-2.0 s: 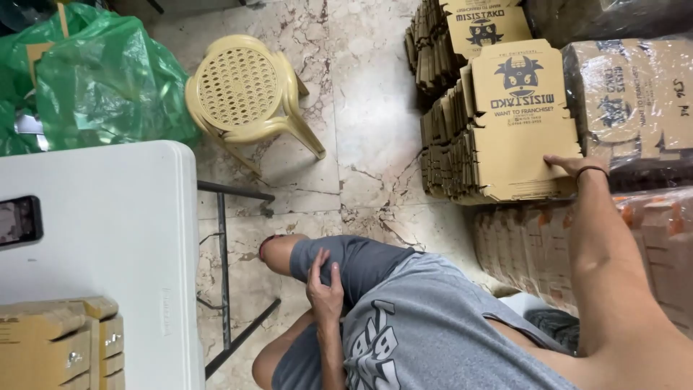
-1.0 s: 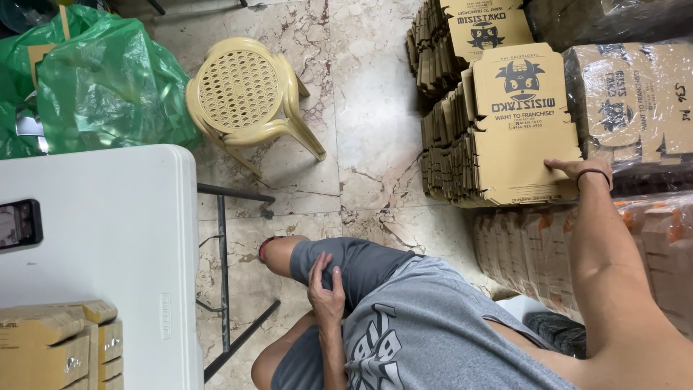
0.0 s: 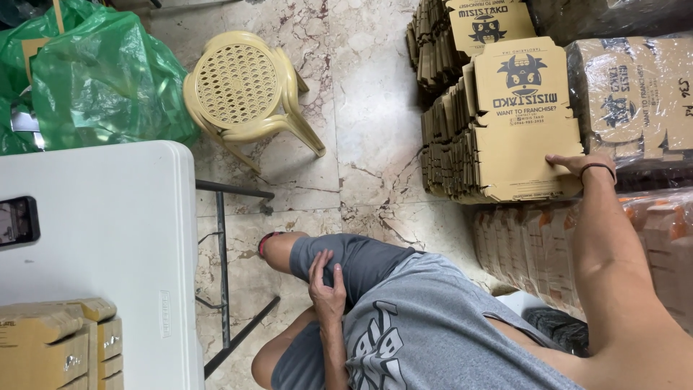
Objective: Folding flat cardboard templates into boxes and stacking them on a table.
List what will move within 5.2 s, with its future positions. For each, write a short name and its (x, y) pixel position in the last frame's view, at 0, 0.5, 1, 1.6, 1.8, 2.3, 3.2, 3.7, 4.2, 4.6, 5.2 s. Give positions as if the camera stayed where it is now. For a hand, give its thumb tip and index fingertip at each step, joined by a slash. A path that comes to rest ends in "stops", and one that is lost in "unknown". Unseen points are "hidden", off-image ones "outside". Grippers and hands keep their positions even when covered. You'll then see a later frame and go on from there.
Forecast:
bunch of flat printed cardboard templates: (526, 118) (527, 118) (528, 113) (471, 117) (390, 164) (319, 308) (273, 380) outside outside outside outside
left hand: (336, 266)/(329, 251) (335, 266)/(326, 252) (339, 270)/(333, 253) (399, 246)/(405, 219) (346, 242)/(357, 237) (291, 379)/(282, 357) outside outside outside outside outside
right hand: (544, 157)/(592, 165) (547, 157)/(600, 157) (566, 146)/(577, 151) (518, 117)/(521, 98) (427, 185)/(428, 160) (415, 323)/(408, 318) (252, 318)/(251, 307) (40, 339)/(9, 337) (58, 343)/outside (38, 366)/outside (61, 354)/(3, 342)

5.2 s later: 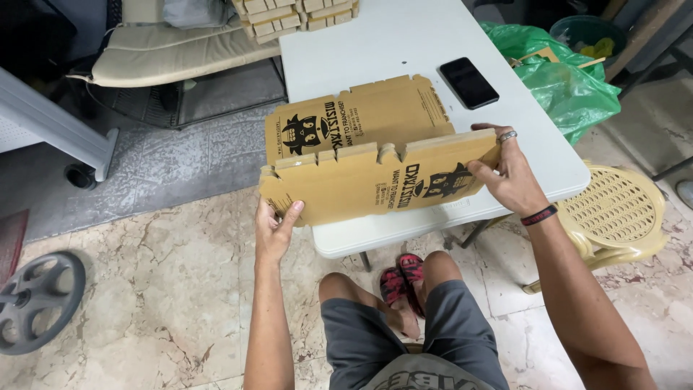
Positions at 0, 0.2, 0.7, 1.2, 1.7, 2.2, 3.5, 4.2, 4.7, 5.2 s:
bunch of flat printed cardboard templates: (379, 180) (377, 178) (377, 177) (388, 243) (420, 357) (410, 349) (442, 378) (426, 375) (435, 385) (435, 384)
left hand: (301, 201)/(285, 184) (299, 200)/(285, 185) (309, 207)/(295, 192) (324, 281)/(328, 303) (354, 350)/(350, 358) (346, 337)/(360, 331) (397, 311)/(398, 342) (360, 313)/(363, 342) (350, 326)/(356, 356) (348, 329)/(355, 357)
right hand: (472, 164)/(481, 132) (469, 160)/(471, 138) (471, 154)/(476, 140) (497, 244)/(502, 221) (471, 315)/(481, 328) (411, 289)/(434, 292) (415, 356)/(441, 338) (475, 324)/(440, 304) (474, 384)/(466, 388) (474, 380)/(470, 384)

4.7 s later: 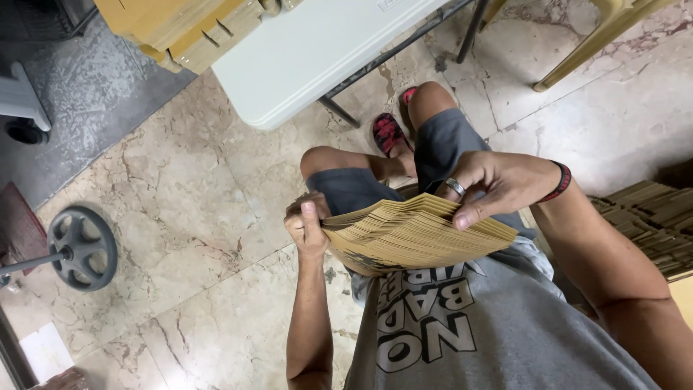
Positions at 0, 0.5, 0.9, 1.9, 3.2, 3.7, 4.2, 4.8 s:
bunch of flat printed cardboard templates: (412, 233) (413, 231) (405, 219) (412, 216) (421, 199) (430, 195) (420, 196) (413, 193)
left hand: (304, 201)/(326, 226) (305, 204)/(326, 227) (307, 197)/(326, 224) (308, 201)/(329, 224) (306, 161)/(318, 198) (319, 162)/(331, 198) (309, 171)/(321, 207) (312, 165)/(320, 206)
right hand: (453, 223)/(446, 228) (453, 218)/(449, 223) (446, 220)/(407, 201) (441, 220)/(409, 194) (437, 142)/(426, 140) (447, 206)/(425, 166) (448, 202)/(423, 173) (447, 152)/(407, 124)

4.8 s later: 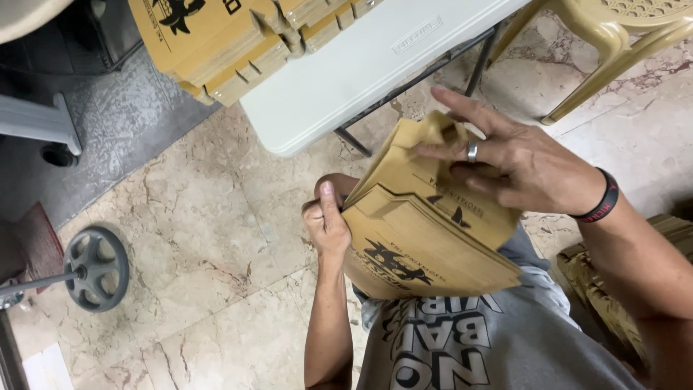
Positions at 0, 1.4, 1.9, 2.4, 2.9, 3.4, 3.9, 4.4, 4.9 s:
bunch of flat printed cardboard templates: (426, 217) (423, 221) (422, 222) (417, 227) stops
left hand: (329, 190)/(335, 229) (325, 201)/(332, 236) (332, 194)/(337, 231) (323, 203)/(328, 242) (321, 204)/(327, 241) (327, 199)/(333, 237) stops
right hand: (458, 178)/(420, 152) (443, 228)/(416, 163) (449, 201)/(411, 170) (433, 250)/(401, 178) (434, 247)/(401, 179) (436, 262)/(400, 190) (430, 254)/(395, 187) (432, 246)/(398, 184) (434, 226)/(398, 200)

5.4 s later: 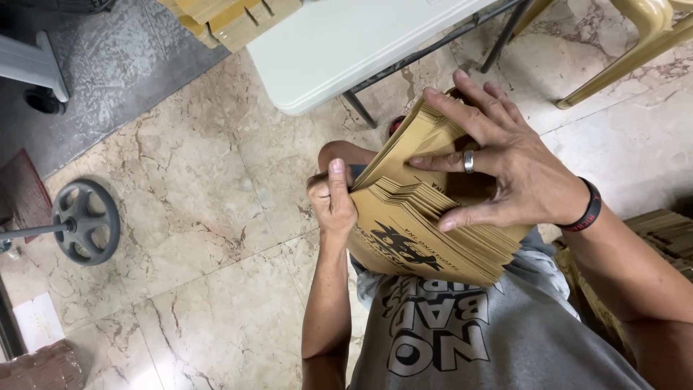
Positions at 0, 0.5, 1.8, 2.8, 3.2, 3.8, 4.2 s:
left hand: (338, 166)/(343, 205) (340, 165)/(341, 204) (340, 169)/(351, 204) (338, 166)/(340, 206) (339, 167)/(345, 204) (337, 169)/(340, 208) (425, 104)/(409, 136)
right hand: (442, 228)/(417, 165) (446, 223)/(418, 162) (434, 233)/(409, 171) (432, 185)/(407, 161) (424, 247)/(405, 165) (438, 234)/(408, 170) (481, 151)/(493, 112)

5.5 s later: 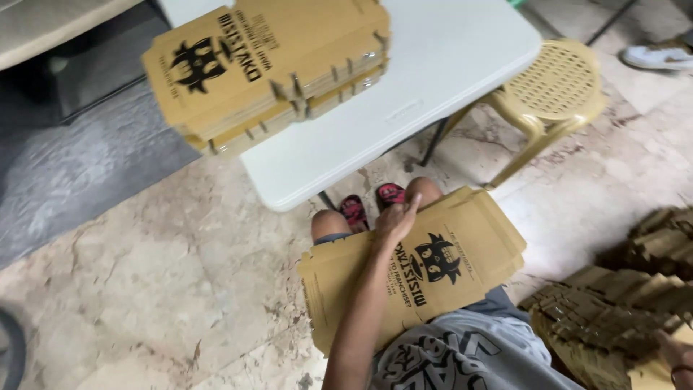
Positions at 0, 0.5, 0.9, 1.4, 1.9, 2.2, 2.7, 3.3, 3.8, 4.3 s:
bunch of flat printed cardboard templates: (409, 273) (410, 274) (417, 272) (414, 286) (414, 286) (414, 286) (419, 273) (432, 275) (428, 257) (322, 88)
foil-backed printed cardboard template: hidden hidden hidden (564, 144) (489, 191) (405, 244) (414, 269) hidden hidden hidden
left hand: (423, 199)/(414, 219) (419, 193)/(410, 208) (429, 199)/(417, 198) (506, 228)/(512, 220) (423, 254)/(413, 241) (318, 274)/(314, 262) (333, 299)/(286, 279) (350, 280)/(318, 266) (346, 296)/(328, 275) (220, 157)/(190, 138)

